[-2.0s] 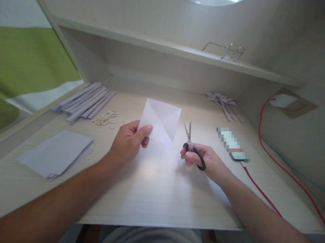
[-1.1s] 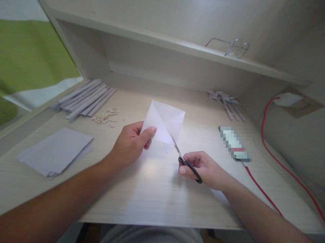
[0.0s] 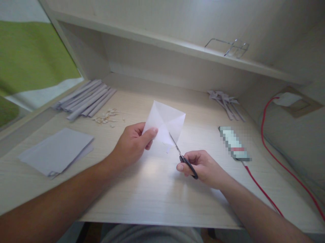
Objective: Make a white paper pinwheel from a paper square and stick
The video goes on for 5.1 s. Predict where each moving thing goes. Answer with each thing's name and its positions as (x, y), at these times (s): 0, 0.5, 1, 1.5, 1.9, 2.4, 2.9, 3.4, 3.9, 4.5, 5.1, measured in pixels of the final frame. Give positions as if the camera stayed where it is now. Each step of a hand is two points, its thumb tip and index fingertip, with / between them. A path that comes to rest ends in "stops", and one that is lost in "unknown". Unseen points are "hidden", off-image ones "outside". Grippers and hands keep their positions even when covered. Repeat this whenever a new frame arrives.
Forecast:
creased white paper square: (165, 125) (168, 127) (168, 126) (168, 126) (168, 126) (169, 127) (163, 121) (172, 163) (178, 142) (161, 119) (163, 121)
black-handled scissors: (182, 158) (183, 158) (183, 157) (183, 157) (183, 157) (184, 157) (182, 162) (196, 145) (203, 141) (184, 158) (183, 159)
left hand: (158, 129)/(150, 144) (162, 133)/(152, 148) (162, 133)/(152, 147) (161, 133)/(152, 147) (161, 133)/(152, 147) (162, 134)/(153, 147) (154, 125)/(148, 140) (168, 158)/(161, 164) (171, 147)/(163, 160) (154, 124)/(147, 140) (157, 127)/(149, 141)
right hand: (175, 168)/(189, 174) (176, 168)/(188, 172) (176, 166)/(188, 173) (175, 166)/(187, 173) (175, 167)/(188, 174) (176, 166)/(188, 173) (176, 175)/(188, 176) (184, 155)/(185, 152) (188, 147)/(191, 153) (177, 170)/(185, 174) (175, 171)/(187, 176)

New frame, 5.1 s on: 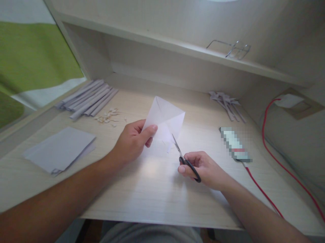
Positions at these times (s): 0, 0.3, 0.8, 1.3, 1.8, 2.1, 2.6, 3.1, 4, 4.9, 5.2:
creased white paper square: (164, 122) (164, 122) (166, 123) (170, 126) (169, 126) (168, 125) (166, 130) (170, 129) (182, 131) (167, 149) (163, 138)
black-handled scissors: (183, 159) (183, 159) (183, 158) (184, 157) (184, 157) (184, 158) (196, 139) (197, 136) hidden (198, 139) (198, 139)
left hand: (158, 126)/(150, 141) (157, 127)/(150, 141) (159, 128)/(151, 143) (163, 133)/(154, 147) (163, 134)/(154, 147) (160, 130)/(152, 144) (160, 133)/(154, 145) (163, 134)/(157, 143) (180, 143)/(175, 134) (170, 150)/(167, 150) (168, 139)/(169, 139)
right hand: (176, 171)/(188, 176) (176, 170)/(188, 175) (176, 168)/(188, 175) (176, 168)/(188, 174) (176, 167)/(189, 174) (176, 167)/(188, 172) (189, 146)/(193, 148) (191, 141)/(193, 142) (183, 142)/(178, 141) (176, 147)/(177, 147) (186, 151)/(182, 145)

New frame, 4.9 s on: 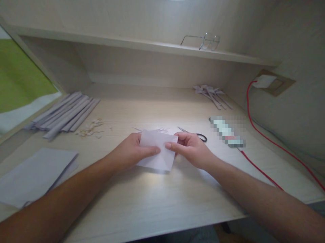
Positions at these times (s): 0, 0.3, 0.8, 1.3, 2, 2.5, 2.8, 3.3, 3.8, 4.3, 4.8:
creased white paper square: (158, 150) (151, 138) stops
left hand: (161, 150)/(159, 150) (157, 139)/(158, 138) stops
right hand: (166, 145)/(168, 145) (177, 148)/(172, 141) (172, 152)/(169, 151) (173, 150)/(171, 150) (173, 148)/(171, 147) stops

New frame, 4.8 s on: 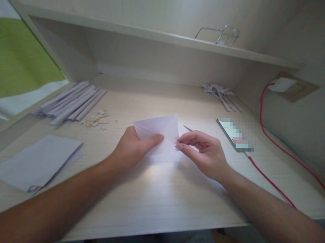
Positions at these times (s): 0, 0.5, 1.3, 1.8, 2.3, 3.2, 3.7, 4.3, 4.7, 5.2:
creased white paper square: (158, 134) (158, 133) (158, 135) (159, 135) (159, 135) (158, 135) (158, 135) (158, 135) (161, 136) (164, 142)
right hand: (178, 146)/(178, 142) (179, 146)/(178, 144) (180, 146)/(181, 142) (179, 145)/(180, 142) (179, 147)/(178, 142) (179, 147)/(177, 146) (180, 147)/(178, 146) (179, 145)/(181, 144) (179, 145)/(184, 141) (183, 139)/(187, 136)

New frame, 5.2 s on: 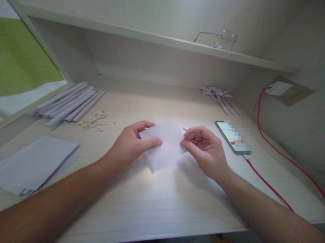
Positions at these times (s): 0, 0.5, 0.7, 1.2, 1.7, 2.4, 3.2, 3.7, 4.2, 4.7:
creased white paper square: (162, 144) (160, 137) (158, 136) (158, 136) (158, 136) (158, 136) (164, 150) (164, 143) (158, 135) (159, 136)
left hand: (164, 142)/(161, 131) (166, 139)/(166, 140) (164, 136)/(164, 135) (163, 137)/(164, 136) (163, 138)/(163, 137) (164, 138)/(163, 138) (168, 150)/(164, 154) (168, 143)/(166, 136) (162, 136)/(163, 137) (163, 137)/(162, 140)
right hand: (181, 142)/(185, 139) (180, 143)/(181, 142) (181, 148)/(176, 145) (176, 154)/(174, 152) (175, 154)/(174, 152) (177, 150)/(177, 149) (180, 146)/(192, 144) (179, 142)/(188, 143) (182, 151)/(177, 148) (179, 152)/(176, 151)

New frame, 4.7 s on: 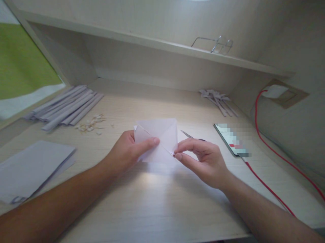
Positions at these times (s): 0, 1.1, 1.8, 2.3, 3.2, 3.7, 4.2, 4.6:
creased white paper square: (157, 140) (158, 140) (157, 140) (158, 140) (163, 155) (162, 145) (160, 142) (157, 139)
left hand: (162, 140)/(160, 144) (162, 141)/(160, 144) (162, 141)/(160, 146) (163, 141)/(159, 147) (167, 156)/(163, 161) (163, 143)/(158, 133) (166, 144)/(164, 147) (164, 142)/(162, 143)
right hand: (177, 156)/(175, 155) (176, 155)/(174, 154) (177, 154)/(175, 153) (176, 153)/(176, 152) (180, 147)/(183, 129) (178, 147)/(178, 144) (178, 149)/(175, 146) (179, 152)/(173, 148)

